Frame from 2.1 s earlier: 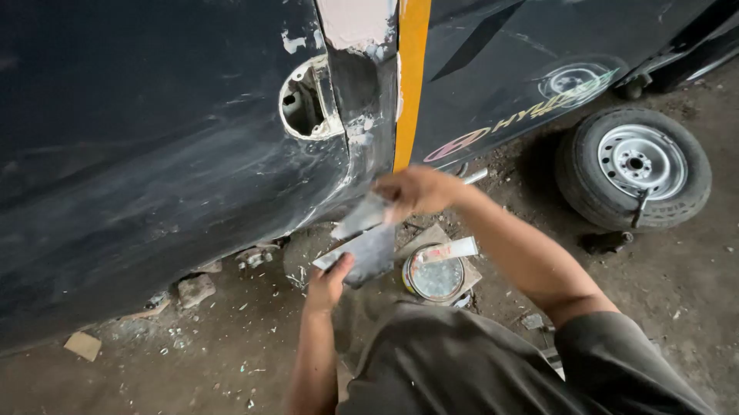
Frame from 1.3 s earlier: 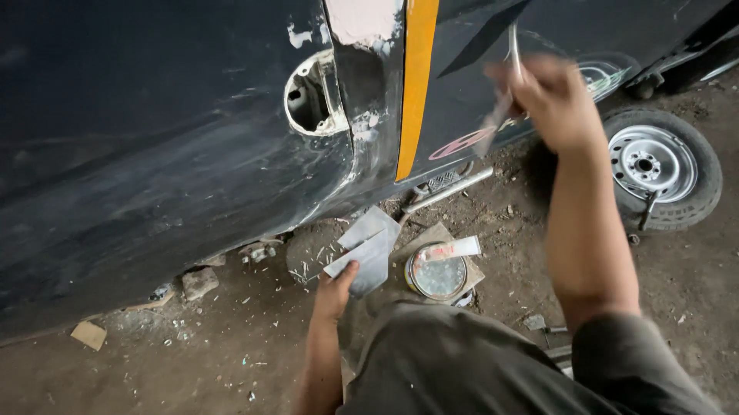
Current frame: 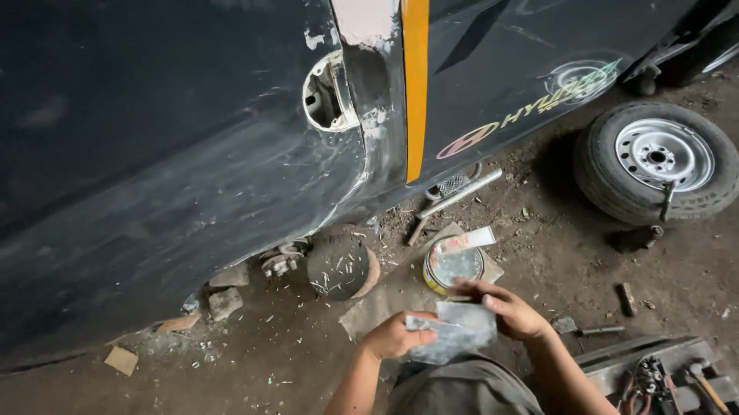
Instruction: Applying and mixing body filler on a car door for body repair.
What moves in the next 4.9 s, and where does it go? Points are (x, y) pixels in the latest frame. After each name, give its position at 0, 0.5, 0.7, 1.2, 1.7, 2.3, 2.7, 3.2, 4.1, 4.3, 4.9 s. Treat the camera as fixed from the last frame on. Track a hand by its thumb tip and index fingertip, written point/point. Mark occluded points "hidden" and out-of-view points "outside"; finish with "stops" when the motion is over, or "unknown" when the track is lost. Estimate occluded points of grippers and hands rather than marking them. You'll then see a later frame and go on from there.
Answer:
light grey metal putty spreader: (439, 340) (421, 310) (457, 298) (467, 287) (433, 303) (421, 286) (431, 315) (430, 311) (473, 398) (494, 382) (415, 326)
dark grey metal putty spreader: (468, 320) (451, 308) (491, 302) (480, 337) (478, 309) (443, 339) (454, 285) (489, 302) (462, 368) (472, 340) (454, 314)
left hand: (435, 337)/(444, 332) (426, 306)/(434, 295) (462, 299)/(466, 272) (466, 294)/(462, 258) (443, 297)/(428, 272) (407, 285)/(429, 273) (439, 318)/(436, 296) (435, 318)/(431, 295) (471, 351)/(467, 340) (429, 338)/(430, 338) (444, 327)/(432, 306)
right hand: (488, 299)/(456, 283) (483, 293)/(475, 282) (512, 305)/(517, 278) (477, 349)/(472, 312) (488, 323)/(486, 293) (446, 351)/(437, 319) (460, 302)/(460, 291) (505, 298)/(507, 290) (463, 372)/(461, 367) (486, 339)/(484, 346) (469, 338)/(447, 336)

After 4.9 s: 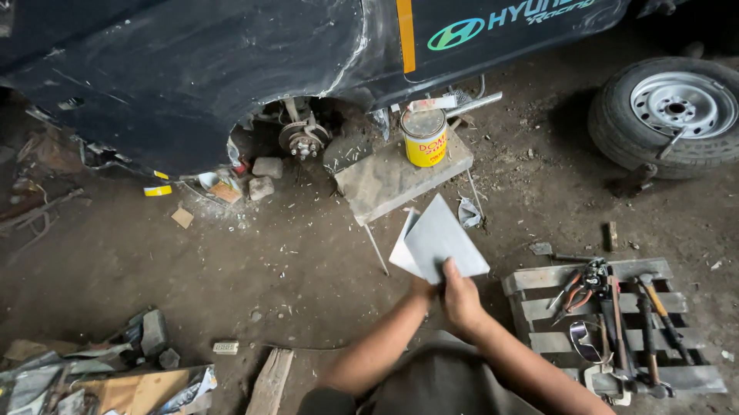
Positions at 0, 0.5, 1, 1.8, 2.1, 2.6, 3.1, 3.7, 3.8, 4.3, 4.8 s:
light grey metal putty spreader: (408, 248) (444, 214) (410, 272) (386, 270) (401, 258) (371, 215) (350, 185) (333, 110) (341, 114) (341, 154) (384, 157)
dark grey metal putty spreader: (445, 240) (479, 204) (444, 245) (419, 288) (419, 275) (397, 265) (364, 148) (352, 61) (370, 63) (387, 122) (410, 137)
left hand: (434, 251)/(428, 234) (507, 329)/(500, 272) (382, 263)/(372, 236) (405, 279)/(377, 239) (415, 267)/(403, 241) (373, 227)/(370, 207) (355, 177)/(343, 158) (299, 100)/(317, 92) (306, 98)/(321, 93) (335, 143)/(350, 140) (384, 158)/(382, 157)
right hand: (454, 261)/(436, 259) (471, 224)/(468, 235) (447, 260)/(439, 254) (425, 308)/(430, 303) (419, 295)/(416, 269) (397, 277)/(392, 268) (372, 162)/(372, 160) (371, 86)/(361, 78) (373, 86)/(367, 78) (392, 135)/(382, 140) (409, 147)/(412, 148)

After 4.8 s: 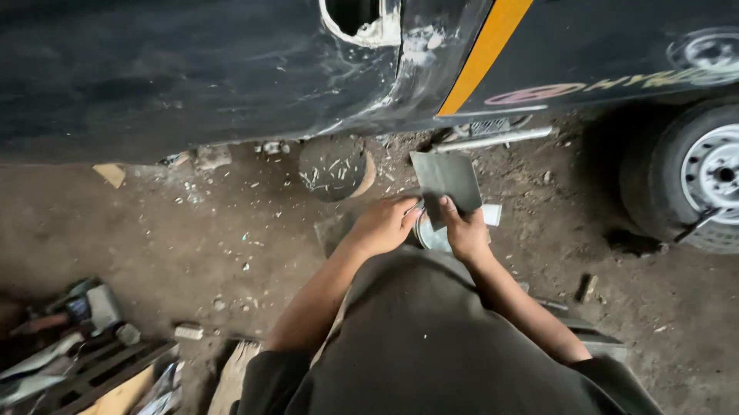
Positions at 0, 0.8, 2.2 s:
light grey metal putty spreader: (418, 207) hidden (362, 87)
dark grey metal putty spreader: (447, 182) (429, 130) outside
left hand: (419, 211)/(415, 205) (399, 161)/(404, 151) (362, 87)/(345, 82)
right hand: (445, 196)/(444, 193) (427, 163)/(431, 151) outside

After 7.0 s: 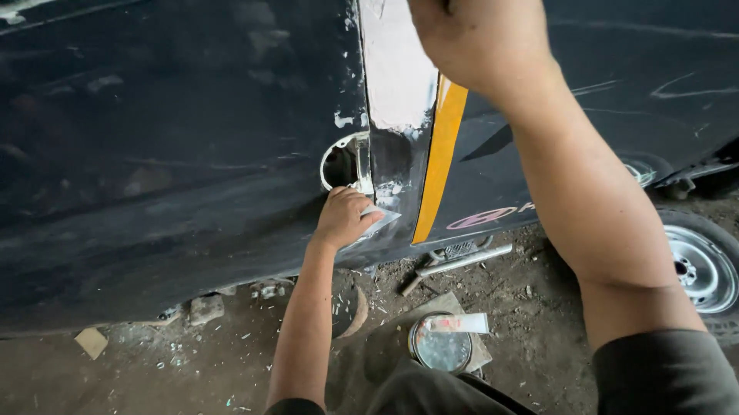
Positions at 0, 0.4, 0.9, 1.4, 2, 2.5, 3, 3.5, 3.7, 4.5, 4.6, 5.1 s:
light grey metal putty spreader: (379, 221) (379, 220) (379, 220) (380, 220) (386, 201) (447, 144) (441, 134) (440, 132) (442, 133) (438, 134) (441, 136) (443, 140)
dark grey metal putty spreader: hidden (402, 9) (410, 25) (418, 23) (429, 20) outside outside outside outside outside outside outside
left hand: (382, 218)/(367, 213) (382, 217)/(367, 211) (381, 217)/(366, 212) (382, 218)/(366, 215) (389, 204)/(379, 201) (445, 96)/outside (442, 80)/outside (443, 80)/outside (439, 82)/outside (443, 78)/outside (444, 79)/outside (443, 98)/outside
right hand: outside/(430, 17) (395, 9)/(395, 9) (401, 28)/(403, 20) unknown

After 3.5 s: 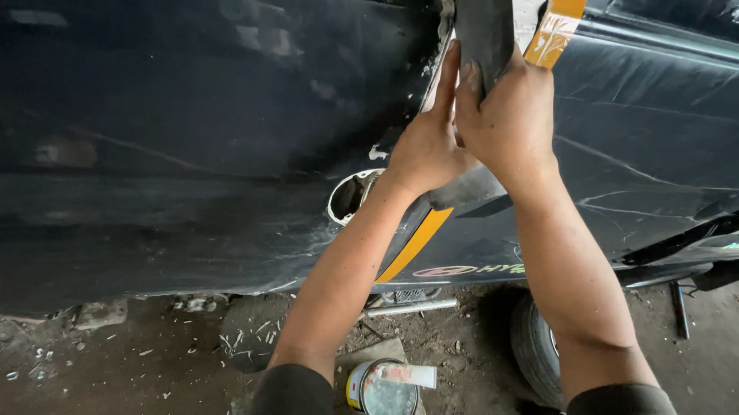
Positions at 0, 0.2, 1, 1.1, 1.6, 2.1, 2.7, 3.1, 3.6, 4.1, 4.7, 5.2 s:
light grey metal putty spreader: (466, 187) (469, 187) (465, 188) (465, 190) (469, 194) (468, 195) (474, 202) (472, 202) (470, 205) stops
dark grey metal putty spreader: (485, 37) (489, 39) (484, 45) (484, 45) (487, 49) (481, 54) (495, 64) (491, 60) (487, 58) stops
left hand: (479, 144)/(440, 47) (475, 145)/(444, 48) (478, 142)/(442, 53) (477, 143)/(440, 53) (476, 159)/(440, 60) (482, 155)/(437, 61) (487, 159)/(451, 65) (485, 157)/(450, 68) (488, 158)/(446, 67) (487, 160)/(449, 70) (482, 157)/(446, 70) (480, 159)/(448, 72)
right hand: (473, 68)/(480, 61) (477, 68)/(483, 63) (468, 70)/(478, 64) (470, 71)/(478, 62) (472, 71)/(481, 73) (469, 73)/(478, 77) (482, 79)/(487, 73) (482, 81)/(485, 72) (474, 81)/(485, 65) (475, 80)/(486, 72) (475, 83)/(484, 74) (467, 83)/(480, 65)

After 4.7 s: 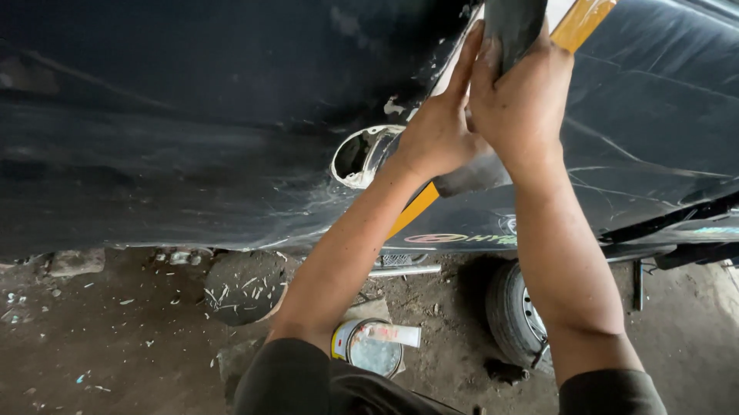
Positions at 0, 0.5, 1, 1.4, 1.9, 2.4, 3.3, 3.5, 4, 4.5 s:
light grey metal putty spreader: (471, 175) (468, 180) (467, 180) (465, 182) (463, 183) (464, 186) (456, 191) stops
dark grey metal putty spreader: (514, 28) (511, 29) (508, 30) (512, 32) (508, 47) (506, 51) (493, 58) (498, 61) (494, 59) (509, 67)
left hand: (490, 132)/(464, 32) (487, 134)/(465, 34) (489, 138)/(462, 38) (482, 139)/(463, 40) (484, 143)/(465, 42) (481, 143)/(454, 49) (477, 146)/(451, 55) (479, 152)/(454, 58) (474, 147)/(452, 55) (469, 144)/(460, 56)
right hand: (496, 49)/(507, 40) (489, 48)/(505, 30) (488, 52)/(502, 43) (489, 58)/(501, 41) (486, 64)/(496, 55) (481, 66)/(486, 83) (475, 72)/(486, 59) (479, 76)/(489, 66) (476, 78)/(487, 66) (482, 80)/(487, 85)

